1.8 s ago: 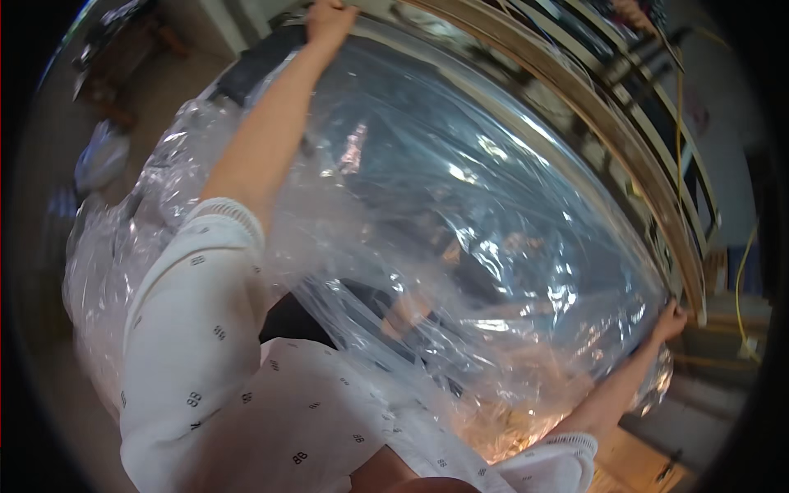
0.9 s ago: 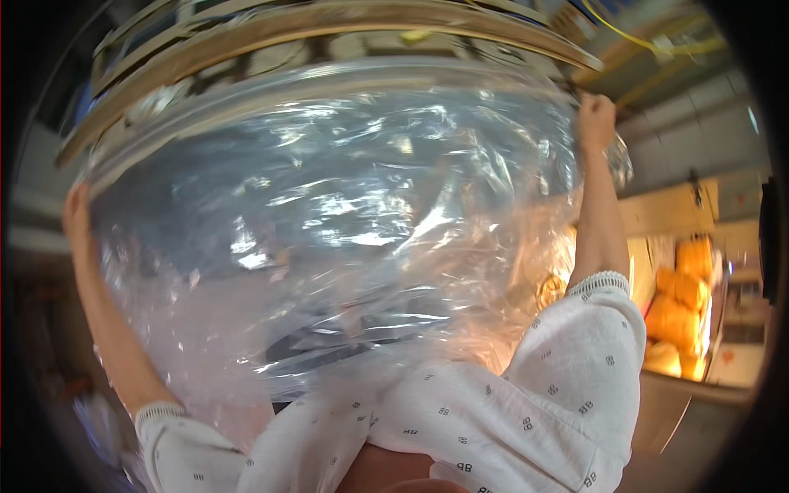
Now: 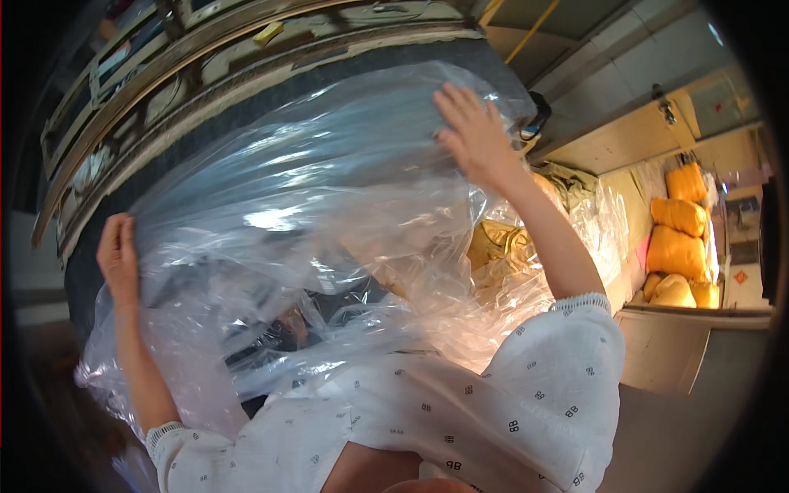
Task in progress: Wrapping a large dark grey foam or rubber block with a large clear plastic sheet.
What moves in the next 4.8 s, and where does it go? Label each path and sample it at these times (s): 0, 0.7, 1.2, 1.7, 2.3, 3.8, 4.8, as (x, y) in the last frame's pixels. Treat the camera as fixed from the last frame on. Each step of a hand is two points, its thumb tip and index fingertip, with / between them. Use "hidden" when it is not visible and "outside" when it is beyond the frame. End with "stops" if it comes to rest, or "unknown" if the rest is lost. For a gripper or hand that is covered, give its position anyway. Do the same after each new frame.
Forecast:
large clear plastic sheet: (314, 234) (268, 255) (268, 248) (269, 254) (267, 254) (261, 252) (254, 243)
left hand: (128, 224)/(129, 224) (99, 275)/(100, 270) (100, 273)/(101, 268) (100, 273)/(100, 268) (99, 272)/(99, 268) (99, 290)/(98, 285) (85, 201)/(87, 202)
right hand: (444, 136)/(445, 100) (418, 86)/(425, 71) (435, 49)/(433, 30) (423, 119)/(419, 98) (411, 73)/(415, 71) (390, 58)/(407, 57) (410, 23)/(416, 24)

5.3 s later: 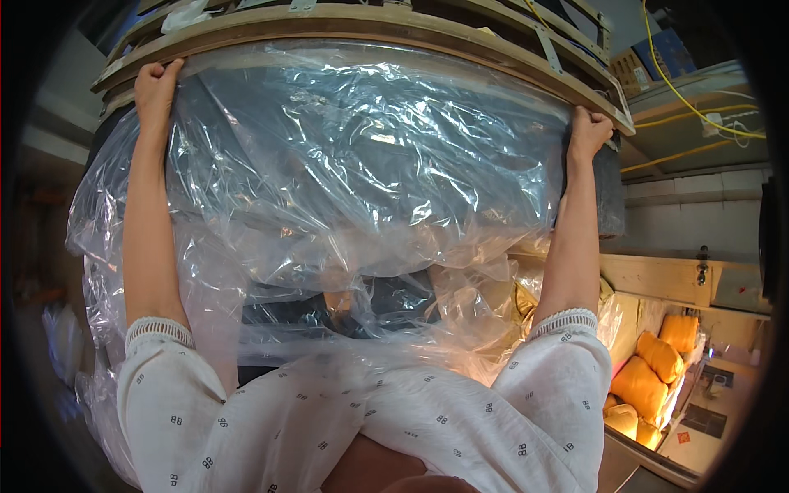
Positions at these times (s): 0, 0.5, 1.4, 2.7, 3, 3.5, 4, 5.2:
large clear plastic sheet: (351, 203) (351, 197) (275, 231) (262, 183) (278, 175) (302, 307) (308, 414) (271, 338)
left hand: (180, 59)/(163, 74) (182, 65)/(173, 66) (115, 225)/(97, 210) (167, 290)/(149, 266) (154, 273)/(144, 264) (335, 380)/(321, 366) (237, 405)/(214, 399) unknown
right hand: (582, 105)/(591, 118) (588, 119)/(589, 126) (545, 181)/(553, 154) (387, 227)/(372, 178) (392, 121)/(388, 50) (224, 352)/(210, 321) (273, 398)/(272, 392) (437, 484)/(426, 478)

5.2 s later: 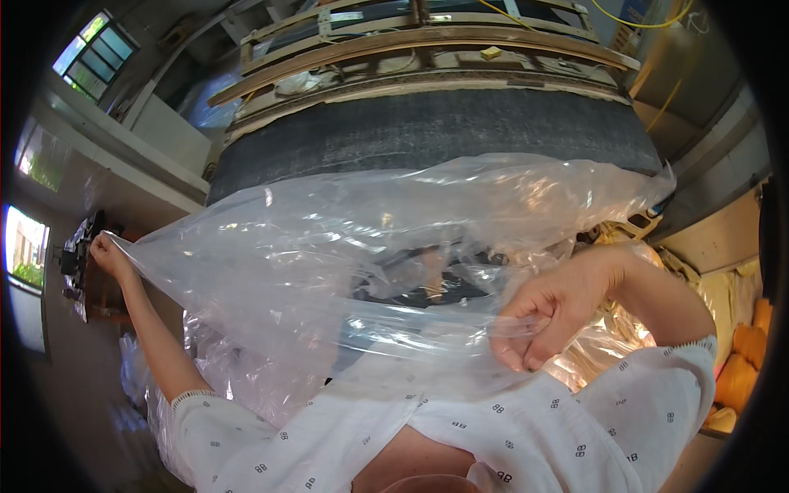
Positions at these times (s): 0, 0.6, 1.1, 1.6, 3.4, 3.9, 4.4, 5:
large clear plastic sheet: (376, 265) (502, 256) (530, 195) (463, 221) (393, 223) (408, 218) (522, 256) (474, 224)
left hand: (100, 233)/(99, 235) (233, 137)/(230, 139) (203, 182)/(198, 184) (221, 175)/(216, 171) (206, 168)/(204, 171) (214, 153)/(212, 156) (243, 136)/(241, 138) (191, 184)/(188, 184)
right hand: (531, 367)/(520, 370) (699, 367)/(703, 364) (680, 133)/(678, 121) (647, 130)/(647, 129) (401, 238)/(384, 255) (575, 249)/(558, 218) unknown

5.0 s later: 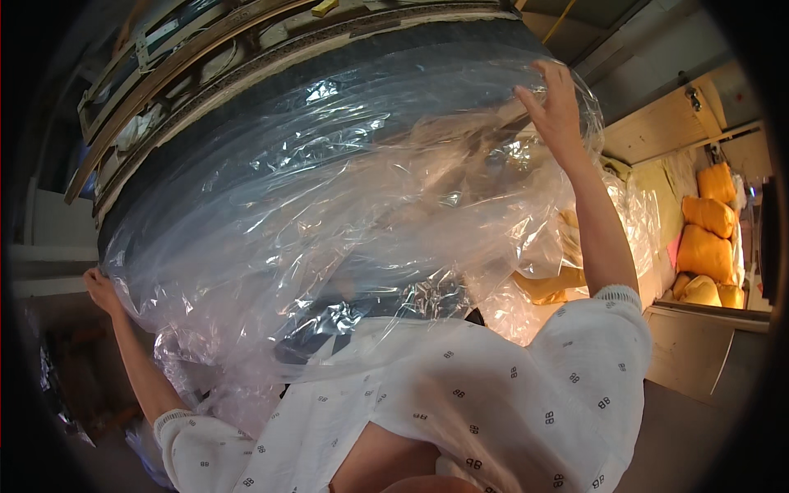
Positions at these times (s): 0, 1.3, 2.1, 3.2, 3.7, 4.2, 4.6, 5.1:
large clear plastic sheet: (357, 210) (355, 232) (294, 205) (268, 201) (240, 213) (233, 218) (222, 248) (267, 268)
left hand: (94, 268)/(93, 268) (95, 340)/(95, 334) (110, 204)/(110, 204) (96, 214)/(105, 211) (77, 253)/(88, 249) (82, 300)/(94, 309) (77, 315)/(76, 306) (63, 326)/(54, 327)
right hand: (524, 95)/(533, 71) (472, 62)/(475, 58) (512, 16)/(514, 16) outside/(513, 9) (529, 32)/(525, 34) (521, 41)/(518, 39) (503, 46)/(501, 48) (324, 123)/(329, 125)

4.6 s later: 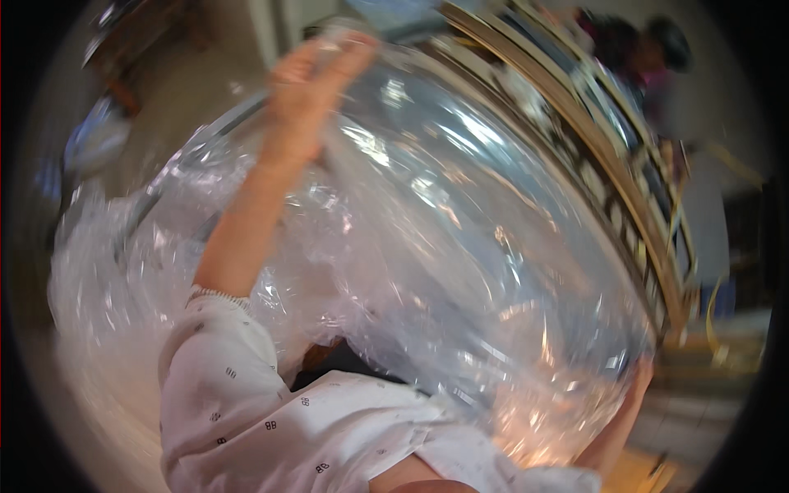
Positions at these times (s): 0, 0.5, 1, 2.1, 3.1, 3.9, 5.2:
large clear plastic sheet: (469, 253) (474, 307) (549, 369) (495, 373) (513, 331) (492, 317) (537, 361)
left hand: (352, 56)/(351, 47) (231, 2)/outside (615, 310)/(611, 304) (291, 9)/(285, 3) (349, 58)/(332, 55) (400, 50)/(382, 46) (382, 64)/(373, 59)
right hand: (642, 346)/(638, 344) (615, 324)/(609, 321) (618, 369)/(610, 362) (517, 480)/(517, 478) (645, 358)/(648, 352) (508, 393)/(509, 380) (603, 417)/(621, 401)

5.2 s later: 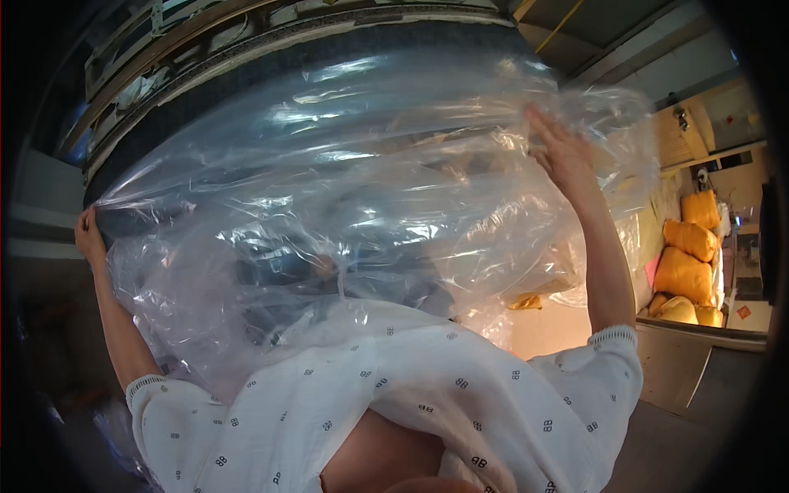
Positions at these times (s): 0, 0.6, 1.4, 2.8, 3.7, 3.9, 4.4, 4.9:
large clear plastic sheet: (357, 203) (318, 225) (326, 230) (287, 238) (284, 181) (287, 174) (285, 170) (292, 163)
left hand: (90, 210)/(89, 213) (85, 219)/(82, 224) (84, 221)/(80, 226) (34, 313)/(34, 309) (94, 170)/(95, 169) (96, 156)/(97, 156) (87, 169)/(92, 168) (65, 189)/(66, 189)
right hand: (541, 152)/(534, 118) (470, 167)/(470, 154) (485, 160)/(484, 173) (407, 84)/(410, 82) (469, 9)/(470, 11) (464, 9)/(468, 12) (484, 6)/(490, 15) (487, 37)/(492, 44)

